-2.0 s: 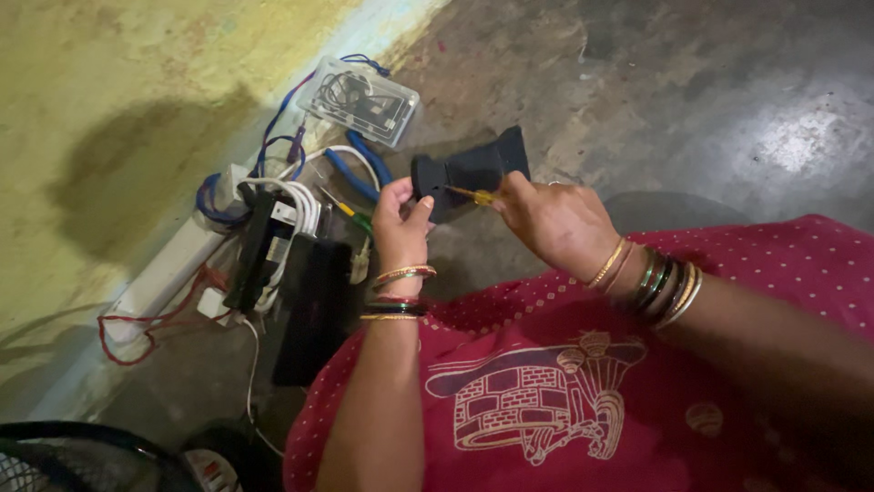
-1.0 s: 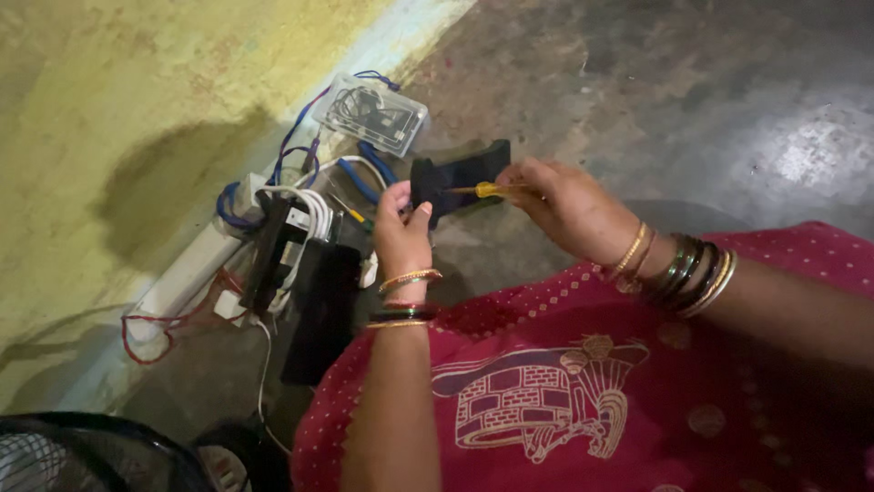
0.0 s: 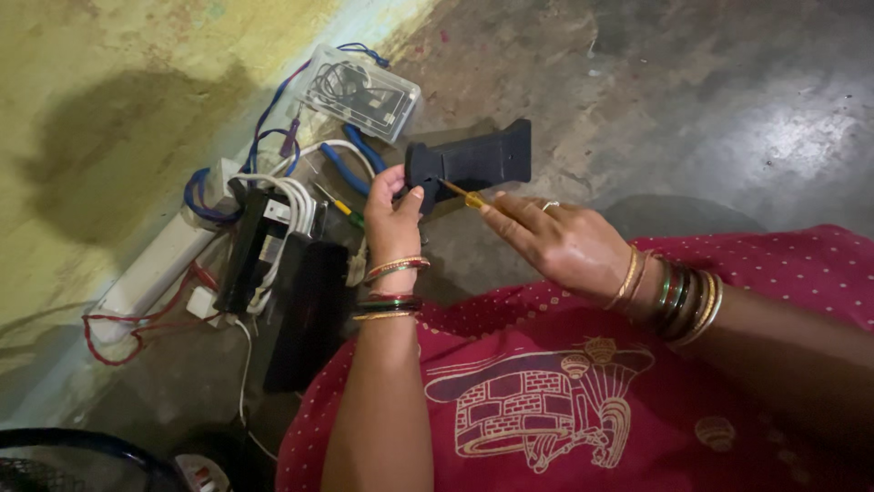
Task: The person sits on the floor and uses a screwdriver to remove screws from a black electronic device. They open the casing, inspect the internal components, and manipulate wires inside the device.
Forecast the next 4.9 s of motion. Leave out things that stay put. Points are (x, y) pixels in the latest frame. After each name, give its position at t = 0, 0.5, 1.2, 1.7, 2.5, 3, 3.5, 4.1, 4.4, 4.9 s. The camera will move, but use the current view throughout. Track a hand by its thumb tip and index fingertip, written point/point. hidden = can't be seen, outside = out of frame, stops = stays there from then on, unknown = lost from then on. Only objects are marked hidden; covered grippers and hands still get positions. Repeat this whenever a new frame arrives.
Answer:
yellow-handled screwdriver: (474, 201) (477, 192) (470, 187) (466, 182) (469, 181) (473, 178) (485, 181) stops
right hand: (528, 238)/(486, 203) (505, 223)/(491, 186) (500, 217)/(479, 184) (505, 221)/(472, 181) (516, 208)/(474, 172) (515, 209)/(475, 175) (503, 186)/(498, 173) (509, 175)/(501, 178) stops

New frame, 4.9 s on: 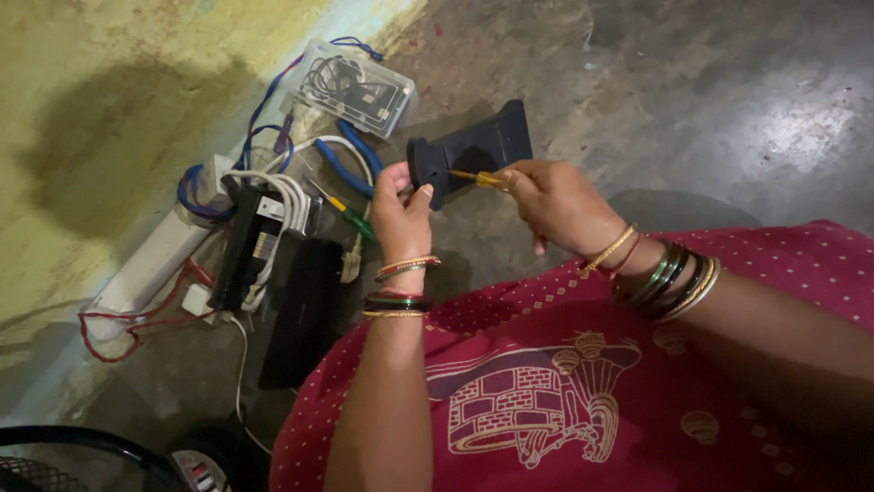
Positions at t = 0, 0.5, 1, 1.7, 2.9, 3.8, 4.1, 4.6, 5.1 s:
left hand: (429, 186)/(412, 167) (428, 186)/(410, 165) (429, 185)/(413, 164) (430, 185)/(415, 166) (438, 186)/(421, 164) (443, 184)/(424, 162) (449, 184)/(430, 162) stops
right hand: (505, 176)/(498, 180) (506, 177)/(499, 178) (499, 183)/(494, 177) (501, 208)/(488, 174) (489, 198)/(487, 178) (494, 177)/(514, 169) (497, 168)/(528, 176) (493, 187)/(516, 178) (518, 201)/(507, 191)

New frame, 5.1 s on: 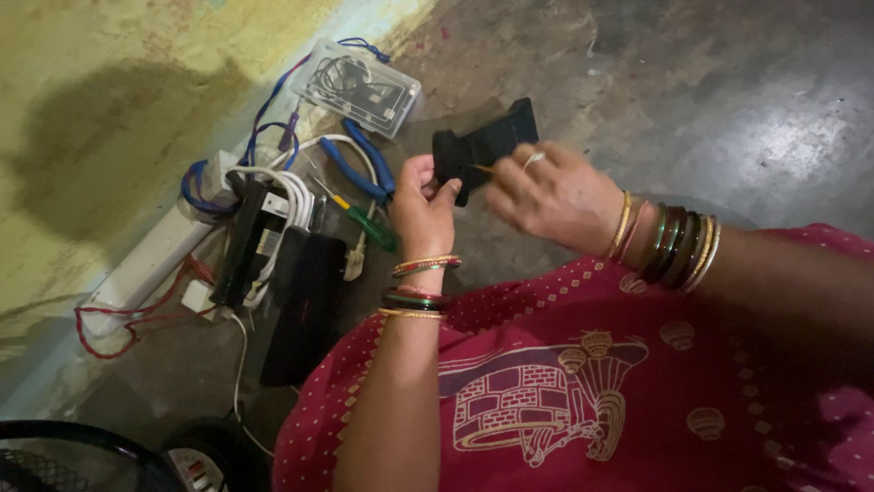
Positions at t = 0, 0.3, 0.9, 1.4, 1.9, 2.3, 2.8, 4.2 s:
right hand: (523, 199)/(513, 189) (517, 187)/(508, 173) (517, 184)/(507, 171) (515, 181)/(523, 162) (518, 186)/(514, 180) (510, 182)/(523, 173) (521, 182)/(516, 171) (521, 180)/(522, 168)

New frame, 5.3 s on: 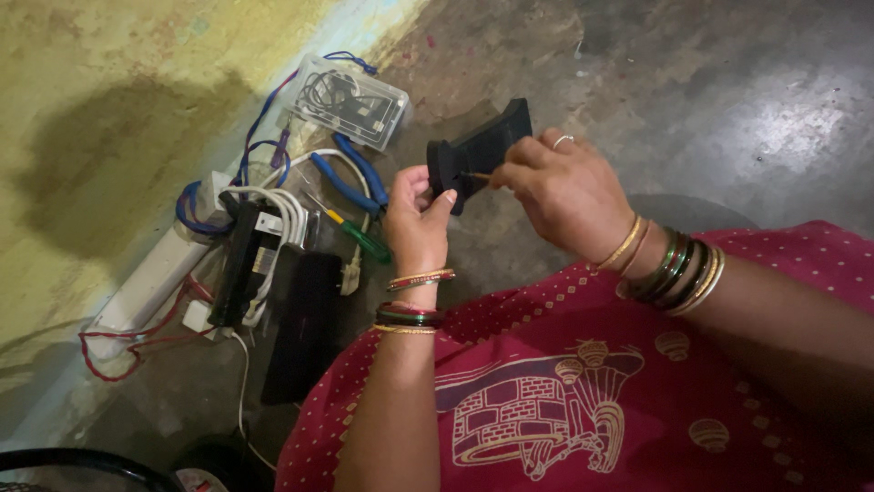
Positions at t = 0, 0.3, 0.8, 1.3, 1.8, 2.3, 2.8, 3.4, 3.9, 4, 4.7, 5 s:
black plastic electronic device: (479, 152) (479, 153) (479, 153) (464, 176) (455, 181) (452, 179) (453, 179) (456, 173) stops
yellow-handled screwdriver: (486, 178) (483, 179) (490, 177) (576, 128) (550, 155) (534, 152) stops
left hand: (453, 193)/(433, 170) (453, 193)/(432, 172) (454, 194)/(433, 172) (429, 215)/(404, 184) (414, 220)/(392, 186) (413, 216)/(391, 182) (414, 215)/(391, 177) (417, 212)/(390, 168) stops
right hand: (517, 191)/(497, 185) (522, 196)/(496, 183) (525, 182)/(500, 174) (583, 138)/(586, 110) (560, 157)/(553, 145) (545, 154)/(538, 144) (543, 153)/(537, 146) (531, 149)/(547, 142) (530, 147)/(552, 140) (532, 147)/(548, 137) (538, 152)/(549, 144) (536, 153)/(548, 147)

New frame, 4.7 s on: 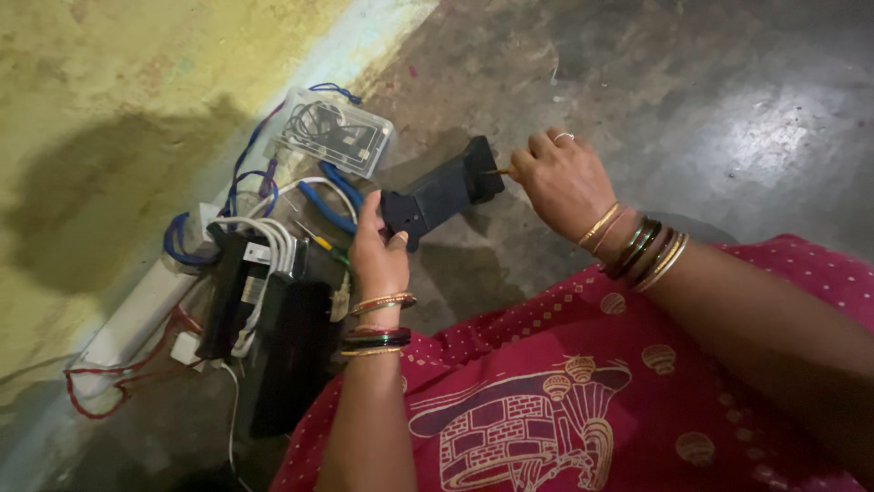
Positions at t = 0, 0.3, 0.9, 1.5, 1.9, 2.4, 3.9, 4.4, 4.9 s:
yellow-handled screwdriver: (507, 171) (506, 173) (508, 174) (509, 176) (513, 175) (513, 174) (509, 171) (522, 177) (526, 172)
right hand: (515, 174)/(526, 165) (514, 174)/(525, 168) (526, 176)/(524, 167) (520, 178)/(523, 170) (524, 177)/(521, 172) (530, 175)/(524, 169) (523, 176)/(508, 176) (528, 165)/(543, 173) (527, 177)/(522, 168)

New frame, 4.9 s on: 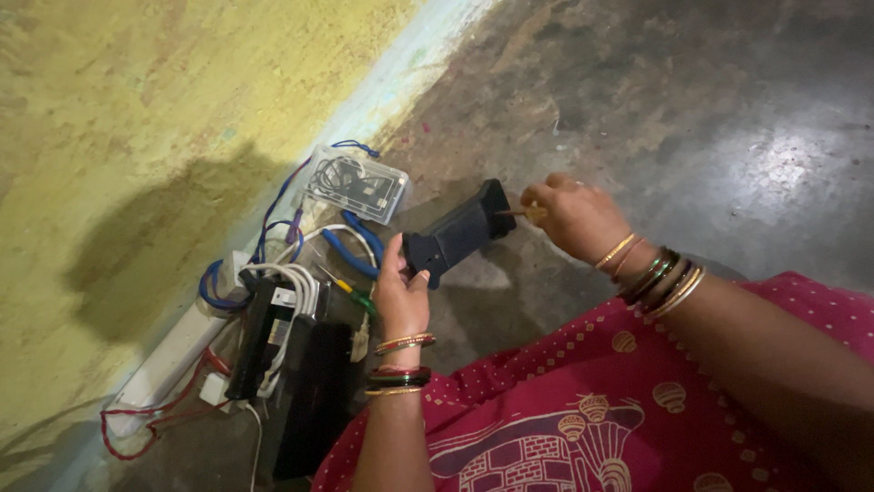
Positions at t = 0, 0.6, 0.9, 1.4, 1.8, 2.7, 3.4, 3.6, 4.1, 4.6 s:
right hand: (530, 218)/(525, 209) (524, 222)/(525, 209) (525, 213)/(536, 210) (525, 215)/(541, 219) (524, 224)/(529, 213) (524, 226)/(527, 215) (526, 220)/(537, 214) (533, 221)/(528, 214) (530, 222)/(530, 213) (542, 224)/(538, 218)

